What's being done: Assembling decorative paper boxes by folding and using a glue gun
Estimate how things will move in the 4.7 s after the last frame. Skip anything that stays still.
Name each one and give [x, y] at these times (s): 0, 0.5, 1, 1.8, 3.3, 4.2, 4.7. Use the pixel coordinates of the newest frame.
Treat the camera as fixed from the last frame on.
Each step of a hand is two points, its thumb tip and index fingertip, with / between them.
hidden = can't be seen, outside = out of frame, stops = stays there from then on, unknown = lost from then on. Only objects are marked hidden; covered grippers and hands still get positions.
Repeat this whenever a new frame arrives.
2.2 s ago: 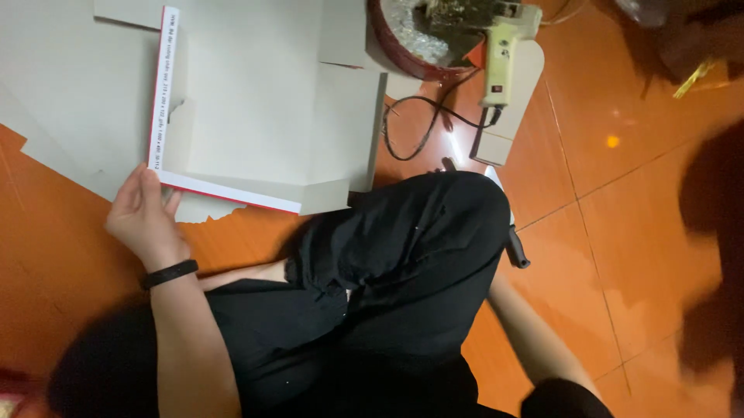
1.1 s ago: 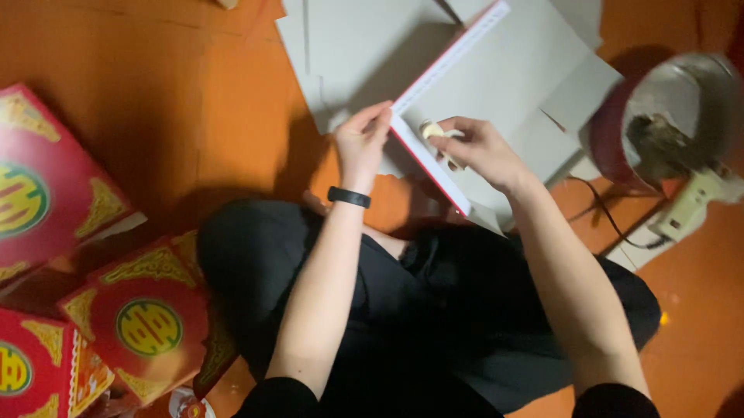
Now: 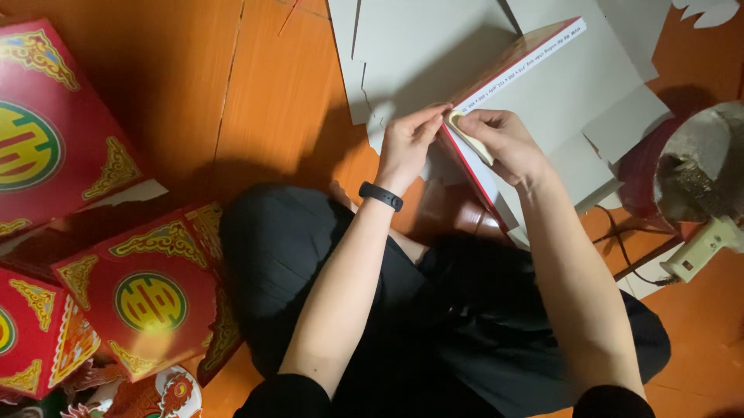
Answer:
red decorative paper box: [541, 128] [538, 139] [477, 151] [493, 155] [478, 173] [468, 166] [494, 145]
small cream stapler: [470, 137] [460, 178] [602, 241] [582, 247] stops
left hand: [439, 114]/[450, 104] [430, 102]/[444, 133] [408, 59]/[413, 59] [456, 57]/[451, 30] [437, 121]/[440, 66] [419, 103]/[427, 77] [421, 94]/[423, 85]
right hand: [458, 118]/[459, 128] [445, 172]/[442, 167] [610, 237]/[598, 248] [583, 80]/[580, 64] [544, 119]/[531, 107] [508, 117]/[507, 86] [412, 174]/[419, 148]

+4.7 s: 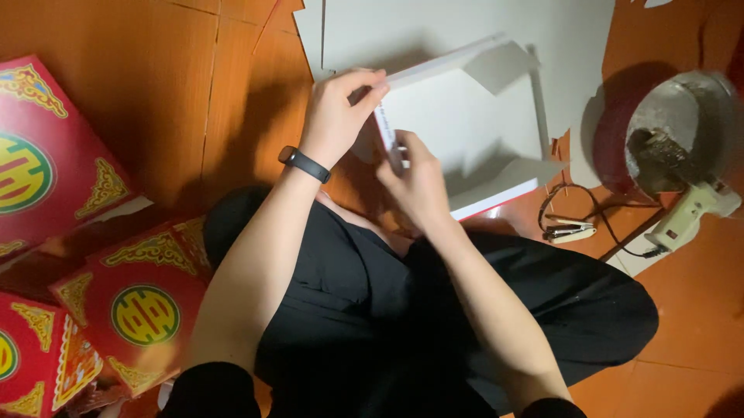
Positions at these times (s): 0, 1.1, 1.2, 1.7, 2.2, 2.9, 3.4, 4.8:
red decorative paper box: [459, 130] [537, 195] [536, 196] [546, 190] [553, 183] [564, 176] [571, 180] [553, 175]
small cream stapler: [570, 229] [570, 229] [570, 229] [570, 229] [570, 229] [570, 229] [570, 229] [515, 183]
left hand: [383, 89]/[386, 80] [470, 186]/[488, 181] [471, 185]/[486, 183] [475, 175]/[488, 172] [480, 161]/[484, 160] [483, 150]/[488, 152] [478, 152]/[481, 157] [488, 169]/[478, 133]
right hand: [386, 167]/[390, 141] [517, 237]/[503, 197] [516, 234]/[501, 197] [503, 222]/[498, 187] [509, 219]/[509, 182] [698, 300]/[696, 288] [602, 289]/[626, 264] [510, 169]/[500, 189]

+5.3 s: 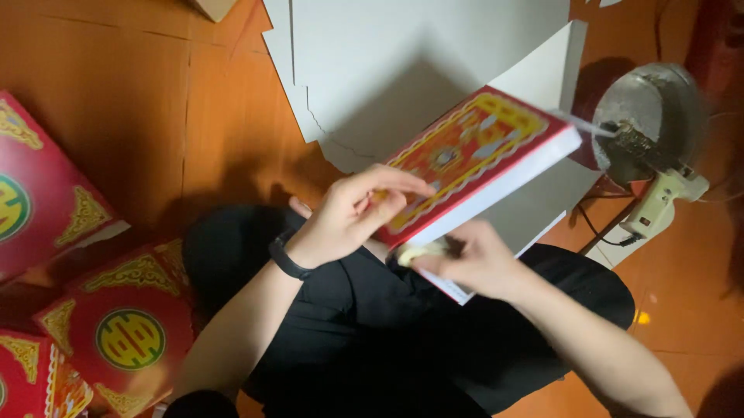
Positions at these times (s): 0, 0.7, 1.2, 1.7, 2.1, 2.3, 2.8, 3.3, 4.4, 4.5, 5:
red decorative paper box: [488, 180] [449, 207] [453, 270] [448, 230] [441, 227] [444, 226] [444, 220] [441, 217] [439, 209] [442, 207] [432, 201]
small cream stapler: [423, 252] [616, 216] [629, 235] [576, 276] [547, 265] [560, 268] [558, 269] [553, 269] [562, 243] [566, 236] [571, 219]
left hand: [406, 196]/[427, 179] [376, 168]/[381, 160] [372, 218]/[423, 244] [396, 262]/[429, 242] [384, 239]/[415, 195] [366, 237]/[414, 204] [375, 233]/[406, 202] [412, 232]/[420, 196] [400, 214]/[400, 205] [397, 221]/[404, 204] [378, 204]/[396, 194]
right hand: [409, 267]/[399, 231] [633, 219]/[598, 192] [613, 220]/[612, 212] [534, 265]/[551, 249] [518, 251]/[542, 227] [532, 263]/[542, 229] [524, 257]/[546, 231] [511, 256]/[538, 230] [519, 233]/[530, 225] [518, 225]/[530, 220] [524, 203]/[539, 195]

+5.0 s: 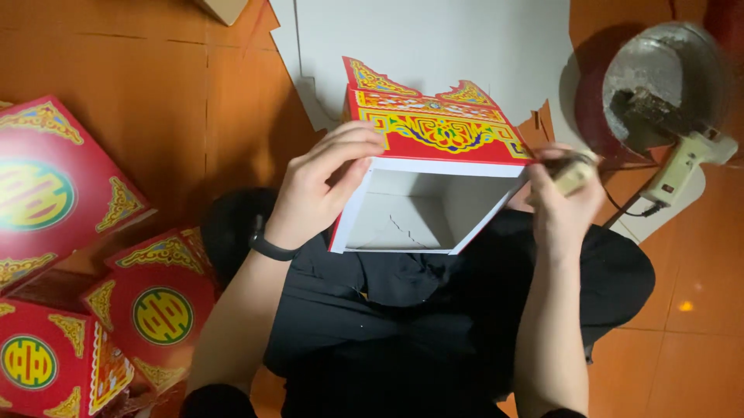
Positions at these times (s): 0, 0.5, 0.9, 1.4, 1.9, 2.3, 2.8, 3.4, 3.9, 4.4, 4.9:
red decorative paper box: [428, 163] [431, 159] [452, 180] [460, 176] [441, 157] [449, 158] [450, 146] [418, 130] [468, 127] [422, 167] [429, 169]
small cream stapler: [572, 174] [367, 201] [353, 203] [360, 219] [366, 213] [377, 211] [379, 220] [441, 210] [462, 168] [455, 219] [456, 197]
left hand: [371, 160]/[386, 148] [345, 169]/[361, 163] [325, 198]/[347, 175] [322, 216]/[354, 193] [343, 198]/[363, 184] [353, 199]/[367, 194] [348, 219]/[365, 190] [363, 184]/[368, 163] [388, 202]/[390, 189] [411, 171]/[427, 154] [430, 172]/[432, 168]
right hand: [525, 164]/[539, 155] [354, 215]/[365, 163] [340, 215]/[351, 166] [346, 228]/[365, 179] [349, 232]/[357, 187] [360, 228]/[365, 186] [372, 228]/[376, 204] [439, 214]/[429, 183] [425, 155]/[444, 140] [420, 231]/[420, 208] [456, 189]/[432, 149]

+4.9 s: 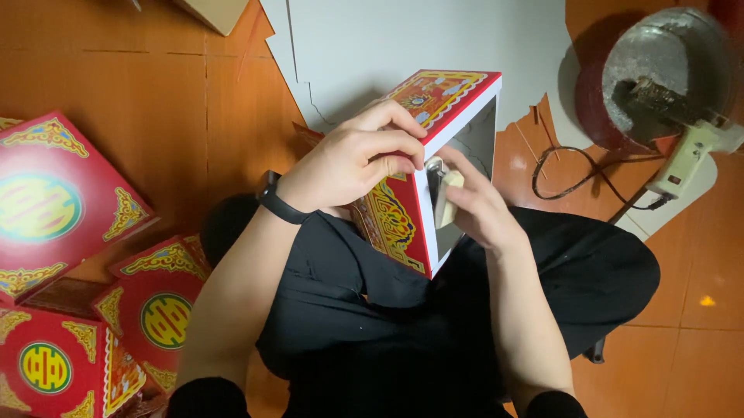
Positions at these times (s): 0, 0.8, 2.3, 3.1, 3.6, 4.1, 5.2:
red decorative paper box: [424, 168] [443, 155] [467, 113] outside stops
small cream stapler: [445, 195] [444, 198] [567, 159] [474, 160] [192, 77] [238, 90] [247, 91]
left hand: [416, 170]/[419, 167] [433, 188]/[440, 171] [413, 132]/[393, 65] [460, 198]/[463, 168] [170, 69]/[190, 47] [228, 72]/[252, 82] [249, 53]/[274, 61]
right hand: [444, 187]/[421, 147] [444, 188]/[428, 169] [585, 150]/[561, 147] [453, 170]/[479, 136] [338, 81]/[337, 101] outside [299, 4]/outside

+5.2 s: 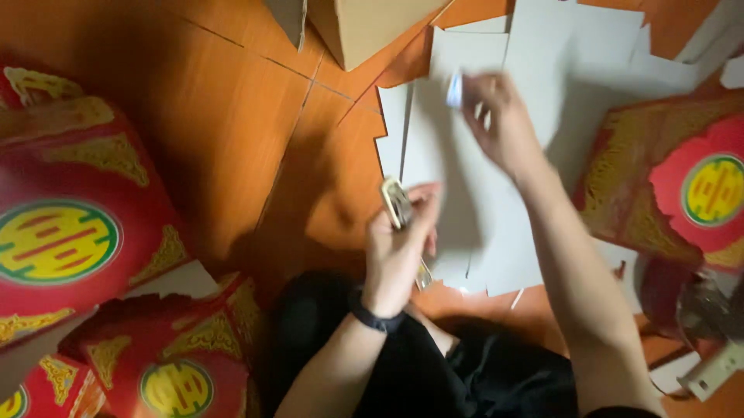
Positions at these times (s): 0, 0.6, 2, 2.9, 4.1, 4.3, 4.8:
small cream stapler: [402, 221] [468, 292] [500, 302] [487, 285] [502, 296] [497, 290] [493, 281]
small blue and white staple box: [456, 89] [551, 314] [556, 313] [541, 318] [537, 321] [534, 323] [529, 318]
left hand: [435, 197]/[440, 191] [524, 306]/[515, 279] [519, 320]/[527, 314] [514, 293]/[490, 308] [507, 305]/[502, 291] [504, 297]/[493, 288] [496, 290]/[489, 280]
right hand: [466, 106]/[460, 88] [539, 319]/[585, 300] [574, 314]/[570, 309] [549, 308]/[546, 305] [515, 307]/[519, 288] [514, 313]/[519, 293] [508, 308]/[515, 293]

